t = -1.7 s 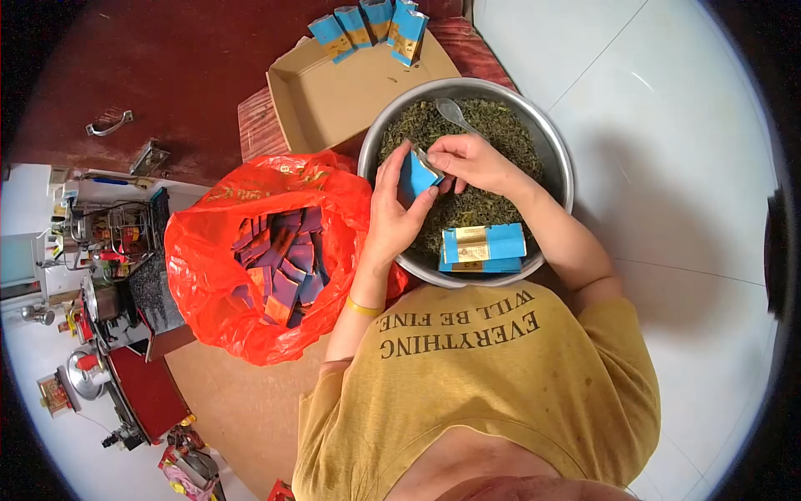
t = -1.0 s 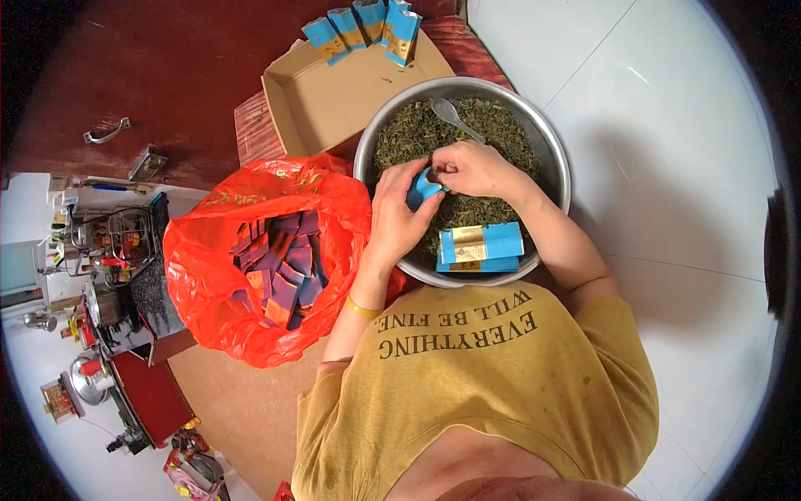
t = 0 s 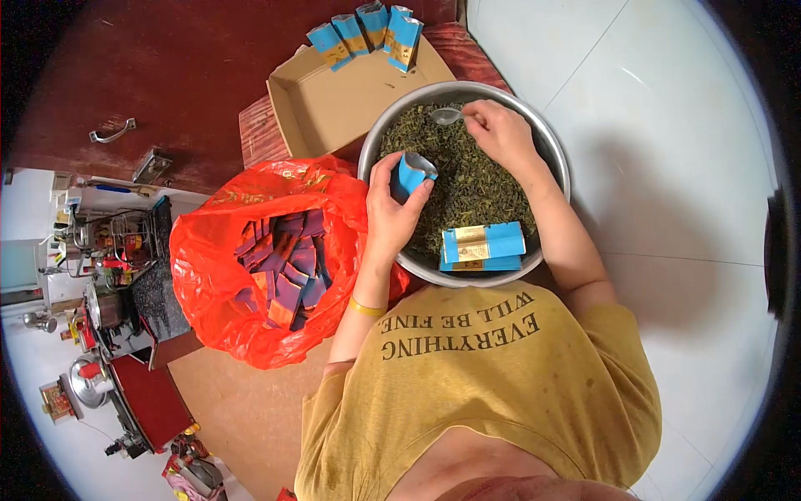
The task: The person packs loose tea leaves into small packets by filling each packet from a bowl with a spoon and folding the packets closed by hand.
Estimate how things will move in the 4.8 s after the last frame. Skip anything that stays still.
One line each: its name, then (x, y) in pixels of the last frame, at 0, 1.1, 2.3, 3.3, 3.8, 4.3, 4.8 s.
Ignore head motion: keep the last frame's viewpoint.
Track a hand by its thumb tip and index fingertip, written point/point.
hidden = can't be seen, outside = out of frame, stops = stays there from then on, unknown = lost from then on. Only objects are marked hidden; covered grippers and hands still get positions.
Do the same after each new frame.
clear plastic spoon: (451, 116) (452, 126) (447, 132) (447, 129) (435, 144) (433, 148) (432, 152)
right hand: (470, 121)/(467, 113) (464, 90)/(456, 111) (451, 121)/(451, 126) (453, 113)/(456, 112) (452, 118)/(449, 127) (445, 129)/(453, 132) (441, 134)/(441, 134)

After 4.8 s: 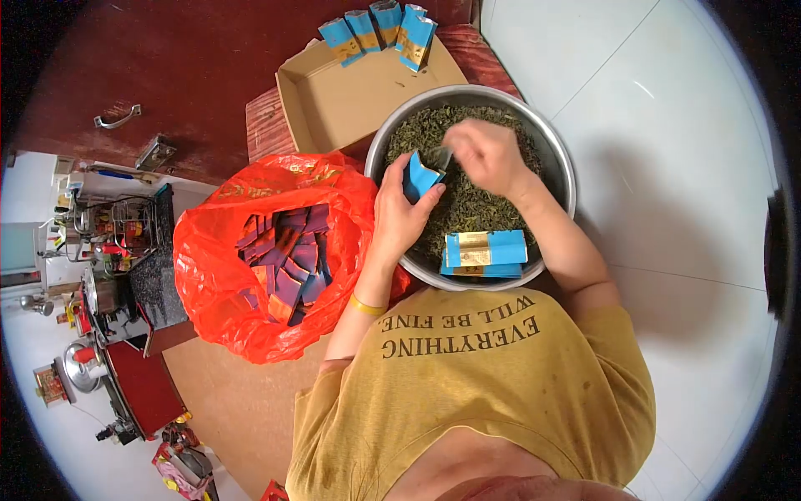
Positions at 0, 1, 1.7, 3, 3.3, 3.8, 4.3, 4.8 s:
clear plastic spoon: (442, 157) (461, 125) stops
blue and gold tea packet: (421, 178) (410, 188) (426, 184) (413, 46) stops
blue and gold tea packet: (484, 248) (484, 248) (484, 248) (484, 248) (484, 248) (477, 254) (457, 182) (430, 148)
left hand: (440, 188)/(409, 156) (431, 193)/(411, 159) (441, 190)/(429, 169) (429, 180)/(421, 161) (429, 181)/(427, 167) (432, 182)/(430, 169) (438, 188)/(432, 171) (389, 166)/(398, 166)
right hand: (452, 140)/(452, 139) (442, 181)/(428, 171) (452, 179)/(439, 168) (413, 24)/(401, 11) (451, 144)/(448, 139) (494, 264)/(478, 237) (467, 190)/(468, 183) (476, 137)/(459, 143)

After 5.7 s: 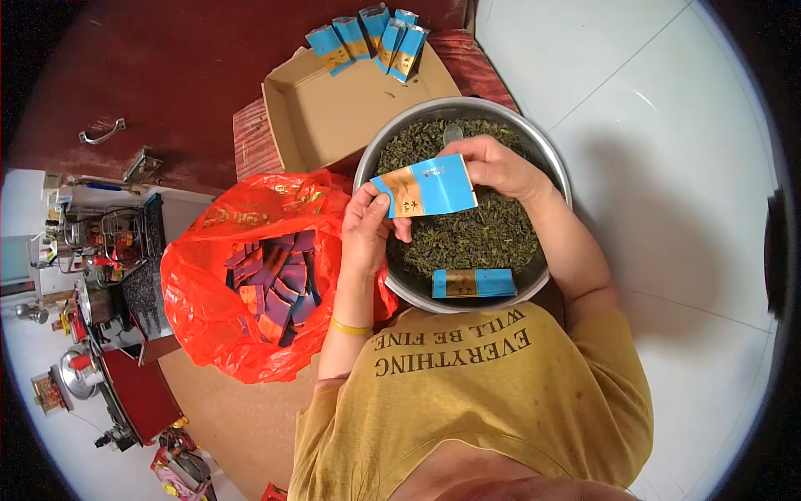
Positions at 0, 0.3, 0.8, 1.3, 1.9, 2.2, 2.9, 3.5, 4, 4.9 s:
clear plastic spoon: (453, 134) (453, 134) (453, 134) (453, 134) (447, 144) (449, 138) (455, 151) (451, 155) (449, 159) (467, 145)
blue and gold tea packet: (425, 188) (433, 184) (441, 204) (439, 208) (415, 194) stops
left hand: (384, 192)/(394, 185) (402, 200)/(399, 191) (440, 226)/(426, 183) (443, 225)/(428, 186) (424, 211)/(399, 178) stops
right hand: (458, 168)/(433, 167) (449, 177)/(442, 169) (447, 203)/(443, 199) (444, 202)/(442, 198) (466, 176)/(454, 158) (468, 142)/(462, 128) (449, 135)/(450, 143) (438, 165)/(442, 160) (451, 148)/(454, 149) (468, 121)/(471, 121)

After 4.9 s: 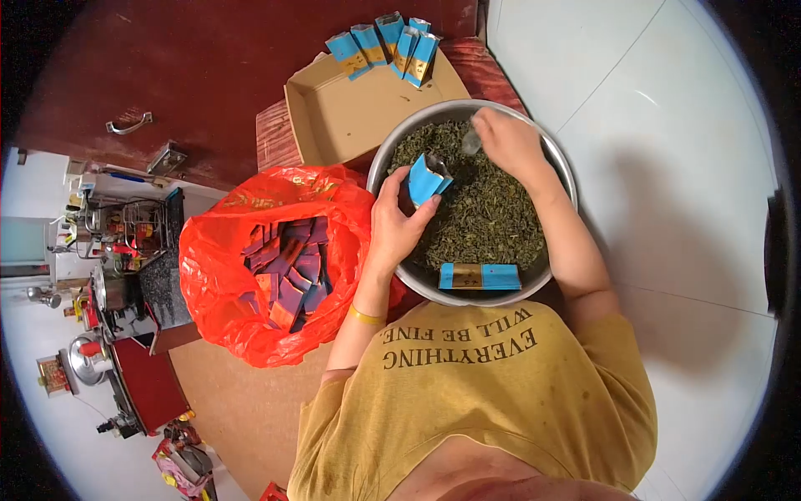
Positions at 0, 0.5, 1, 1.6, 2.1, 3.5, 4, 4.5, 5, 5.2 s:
clear plastic spoon: (472, 140) (472, 135) (458, 137) (461, 139) (428, 169) hidden hidden (450, 155) stops
blue and gold tea packet: (425, 182) (428, 181) (424, 181) (423, 181) (419, 185) (428, 190) (422, 186) (420, 196) (431, 49) (425, 64)
left hand: (435, 200)/(410, 169) (434, 199)/(408, 169) (434, 198)/(407, 169) (432, 199)/(406, 166) (432, 200)/(408, 169) (437, 205)/(426, 181) (430, 196)/(430, 187) (418, 192)/(419, 194) (437, 199)/(427, 182) (445, 209)/(434, 188)
right hand: (474, 119)/(478, 120) (487, 105)/(479, 118) (473, 119)/(473, 118) (484, 111)/(476, 119) (435, 174)/(442, 171) (444, 201)/(443, 184) (436, 178)/(439, 160) (433, 184)/(431, 172) (455, 36)/(455, 33) (438, 52)/(441, 53)

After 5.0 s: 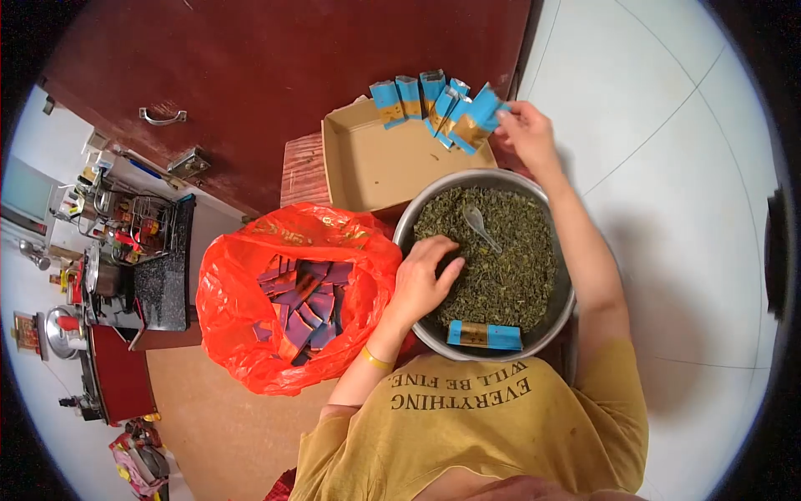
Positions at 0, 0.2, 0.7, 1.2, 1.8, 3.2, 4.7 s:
blue and gold tea packet: (477, 120) (461, 128) stops
blue and gold tea packet: (484, 336) (484, 336) (484, 336) (476, 335) (453, 254) (467, 238) (451, 241)
left hand: (460, 262)/(453, 245) (465, 271)/(458, 251) (449, 266)/(451, 254) (447, 257)/(448, 244) (449, 255)/(453, 237) (459, 262)/(434, 218) (459, 264)/(436, 236)
right hand: (499, 111)/(498, 107) (474, 118)/(476, 118) (475, 190)/(468, 181) (485, 345)/(488, 334) (459, 251)/(467, 240) (484, 237)/(478, 234) (481, 240)/(492, 234)

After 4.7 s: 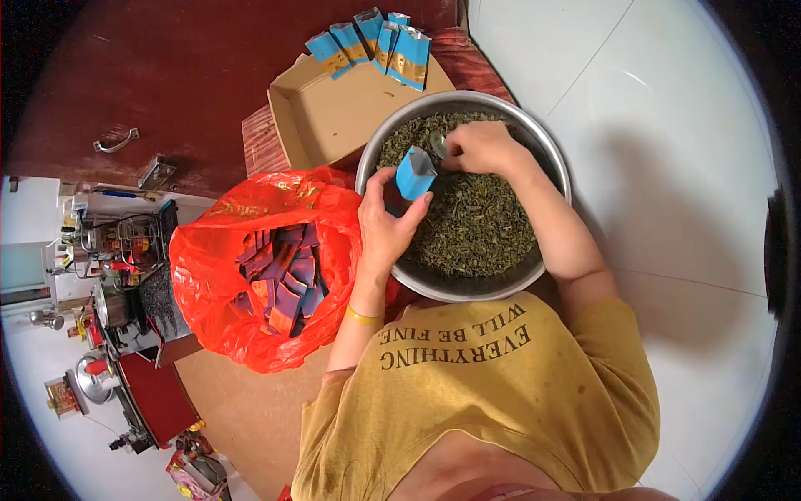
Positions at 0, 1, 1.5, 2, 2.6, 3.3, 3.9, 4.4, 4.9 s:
clear plastic spoon: (442, 145) (439, 147) (455, 132) (410, 160) (409, 156) (407, 152) (440, 137) (407, 161) (407, 160)
right hand: (449, 167)/(460, 159) (444, 146)/(441, 145) (457, 124)/(455, 125) (416, 162)/(417, 156) (428, 141)/(431, 142) (417, 147)/(416, 139) (442, 110)/(446, 119) (414, 153)/(415, 146) (415, 149)/(419, 144)

